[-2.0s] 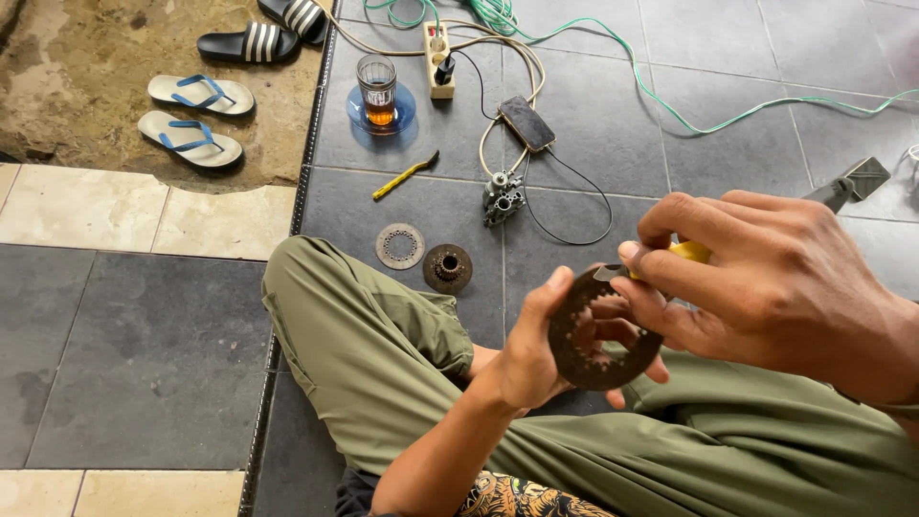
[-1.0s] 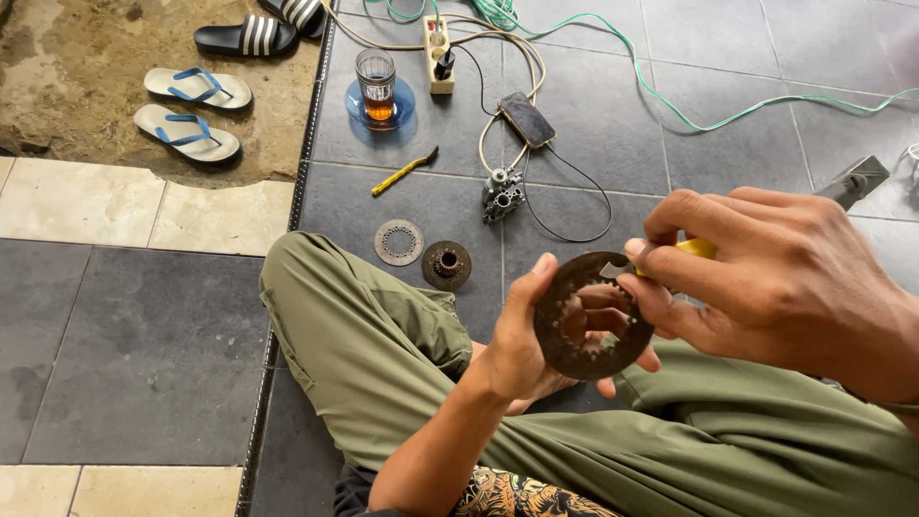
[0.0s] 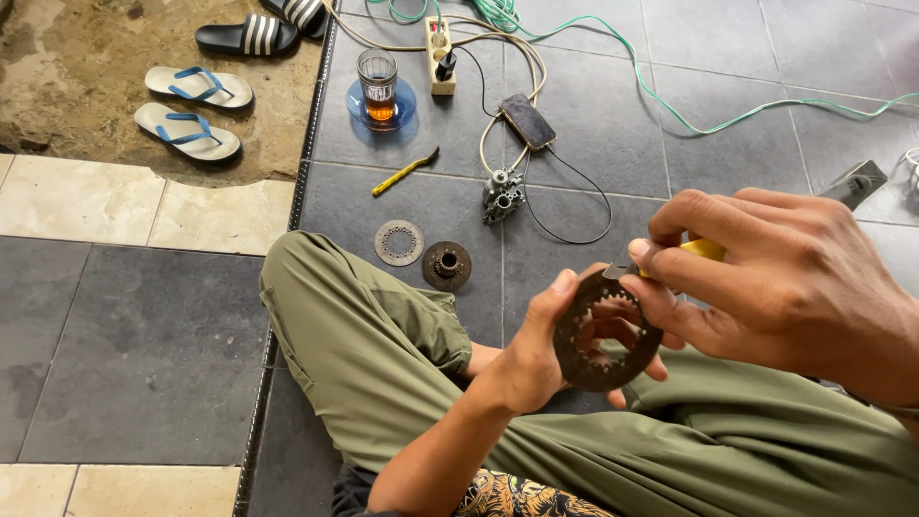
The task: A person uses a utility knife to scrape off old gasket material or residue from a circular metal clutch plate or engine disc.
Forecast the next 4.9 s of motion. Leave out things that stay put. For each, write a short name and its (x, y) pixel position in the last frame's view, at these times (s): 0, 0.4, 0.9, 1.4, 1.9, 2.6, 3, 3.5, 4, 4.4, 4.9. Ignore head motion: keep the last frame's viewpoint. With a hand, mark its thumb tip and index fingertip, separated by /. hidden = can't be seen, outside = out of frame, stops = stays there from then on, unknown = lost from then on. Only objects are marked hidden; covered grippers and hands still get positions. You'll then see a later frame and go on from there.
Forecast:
dark toothed clutch plate: (607, 329) (609, 329) (604, 328) (596, 327) (612, 337) (596, 325) (594, 322) (607, 331) (587, 314) (583, 311) (598, 319)
yellow utility knife: (681, 254) (687, 254) (687, 262) (691, 261) (689, 265) (695, 260) (698, 256) (699, 257) (709, 254) (697, 256) (698, 250)
left hand: (568, 271)/(653, 291) (564, 270)/(652, 286) (556, 272)/(649, 289) (544, 271)/(637, 282) (571, 278)/(658, 301) (549, 270)/(636, 270) (538, 266)/(651, 287) (552, 277)/(657, 295) (527, 268)/(627, 243) (519, 268)/(614, 239) (543, 276)/(621, 254)
right hand: (648, 274)/(659, 263) (649, 275)/(659, 261) (644, 282)/(660, 269) (647, 281)/(667, 273) (645, 284)/(660, 275) (649, 278)/(667, 272) (654, 278)/(668, 266) (652, 281)/(672, 269) (660, 270)/(687, 270) (648, 272)/(666, 265) (650, 268)/(668, 264)

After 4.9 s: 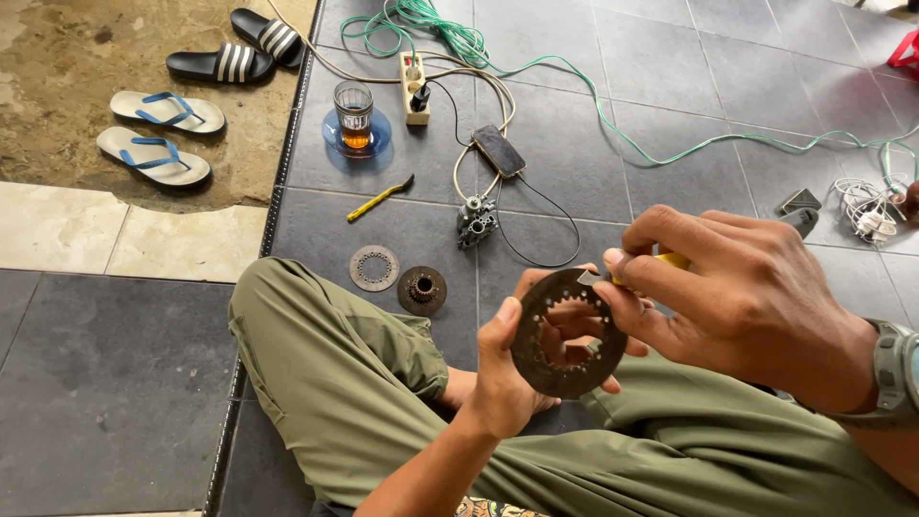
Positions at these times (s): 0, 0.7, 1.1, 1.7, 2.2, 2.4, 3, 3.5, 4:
dark toothed clutch plate: (569, 333) (576, 333) (572, 330) (582, 332) (580, 332) (596, 346) (558, 313) (550, 290) (570, 295)
yellow utility knife: (655, 264) (657, 264) (658, 266) (651, 266) (649, 268) (651, 265) (684, 240) (639, 265) (649, 250)
left hand: (515, 293)/(587, 271) (523, 298)/(589, 279) (516, 300)/(580, 274) (532, 303)/(596, 281) (529, 299)/(592, 279) (548, 312)/(609, 300) (489, 266)/(553, 235) (499, 275)/(525, 229) (527, 265)/(540, 246)
right hand: (613, 283)/(630, 278) (618, 282)/(631, 276) (617, 284)/(629, 275) (608, 282)/(635, 286) (606, 293)/(629, 285) (606, 285)/(627, 278) (646, 249)/(673, 214) (601, 286)/(599, 270) (612, 276)/(606, 260)

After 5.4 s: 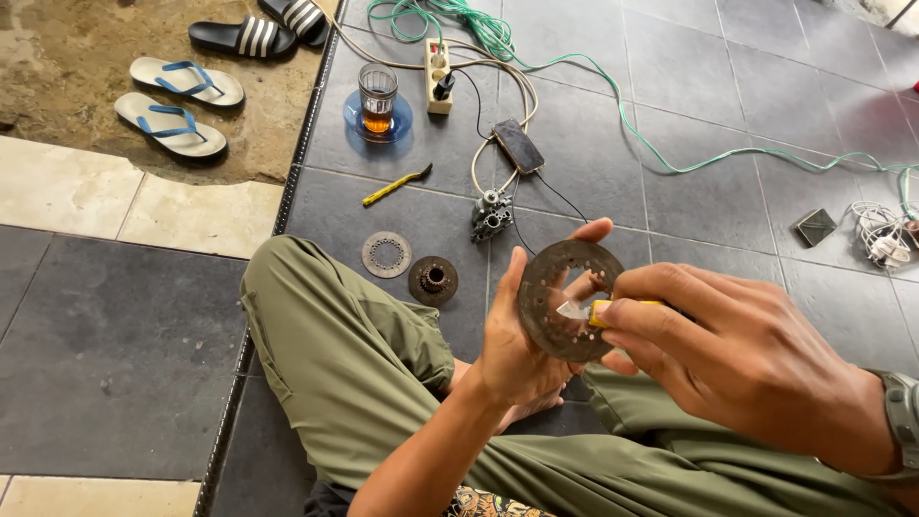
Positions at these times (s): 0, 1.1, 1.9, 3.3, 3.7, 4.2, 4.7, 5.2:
dark toothed clutch plate: (573, 300) (589, 318) (587, 321) (585, 316) (584, 317) (584, 316) (583, 318) (584, 308)
yellow utility knife: (623, 312) (607, 318) (606, 319) (600, 326) (596, 331) (599, 328) (599, 327) (681, 247)
left hand: (521, 245)/(603, 223) (551, 257)/(638, 253) (552, 262)/(636, 255) (550, 263)/(623, 245) (564, 267)/(628, 246) (559, 264)/(627, 247) (547, 263)/(625, 245) (512, 265)/(604, 219)
right hand: (619, 359)/(610, 315) (629, 368)/(597, 315) (626, 351)/(599, 315) (620, 347)/(600, 317) (618, 349)/(593, 320) (624, 351)/(599, 322) (622, 350)/(599, 318) (672, 257)/(679, 210)

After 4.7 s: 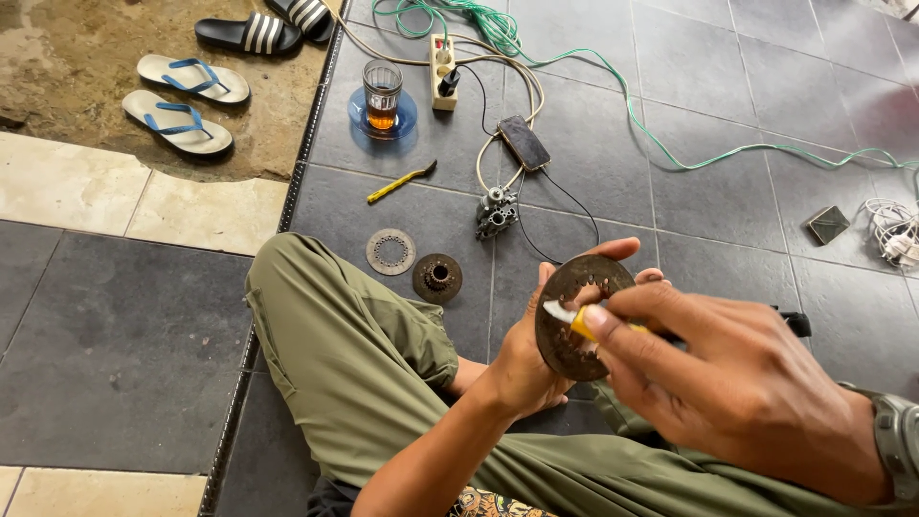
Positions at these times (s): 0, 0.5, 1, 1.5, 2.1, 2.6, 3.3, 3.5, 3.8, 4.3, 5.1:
dark toothed clutch plate: (587, 317) (588, 308) (580, 288) (591, 290) (575, 281) (577, 291) (582, 303) (582, 304) (584, 305) (587, 306) (580, 308)
yellow utility knife: (603, 327) (688, 246) (673, 247) (685, 242) (693, 258) (609, 319) (602, 321) (602, 314) (603, 322) (606, 315) (606, 312)
left hand: (550, 262)/(630, 244) (516, 264)/(609, 218) (508, 276)/(559, 211) (525, 268)/(573, 212) (509, 246)/(561, 192) (513, 244)/(587, 204) (532, 255)/(600, 216) (536, 257)/(603, 219) (534, 258)/(602, 217) (539, 259)/(612, 222) (536, 268)/(593, 221)
right hand: (627, 350)/(603, 318) (678, 257)/(686, 209) (641, 284)/(636, 247) (651, 275)/(650, 236) (661, 270)/(652, 198) (618, 336)/(603, 312) (618, 340)/(597, 318) (618, 338)/(601, 309) (618, 343)/(599, 319) (619, 340)/(605, 312) (614, 337)/(602, 304)

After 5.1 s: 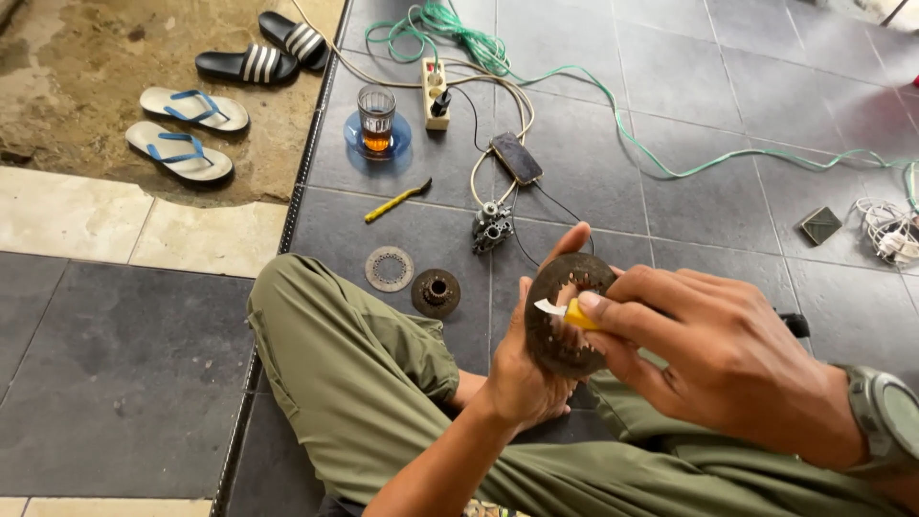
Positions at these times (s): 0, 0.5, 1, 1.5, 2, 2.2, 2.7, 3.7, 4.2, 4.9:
dark toothed clutch plate: (572, 314) (571, 312) (560, 309) (531, 293) (568, 268) (575, 257) (588, 284) (572, 316) (562, 308) (579, 309)
yellow utility knife: (596, 317) (600, 311) (587, 316) (643, 264) (651, 252) (662, 240) (672, 253) (659, 275) (641, 285) (604, 303)
left hand: (527, 276)/(581, 228) (534, 283)/(585, 230) (467, 289)/(581, 227) (502, 281)/(491, 229) (587, 322)/(525, 222) (574, 300)/(574, 245) (494, 271)/(557, 267) (496, 269)/(592, 234) (509, 269)/(567, 217) (533, 292)/(572, 226)
right hand: (605, 341)/(592, 310) (610, 337)/(599, 303) (594, 343)/(583, 307) (607, 289)/(613, 222) (621, 271)/(618, 248) (630, 268)/(630, 231) (639, 278)/(632, 244) (625, 298)/(622, 225) (627, 308)/(638, 258) (610, 327)/(601, 293)

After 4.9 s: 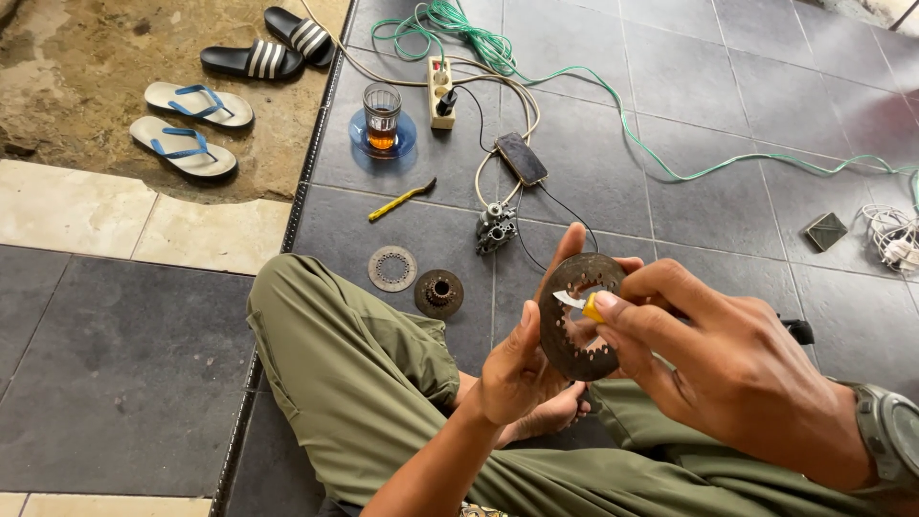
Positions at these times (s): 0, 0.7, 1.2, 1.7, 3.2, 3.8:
left hand: (539, 299)/(579, 232) (545, 310)/(577, 230) (545, 315)/(572, 230) (545, 315)/(568, 226) (549, 328)/(569, 231) (551, 330)/(572, 232)

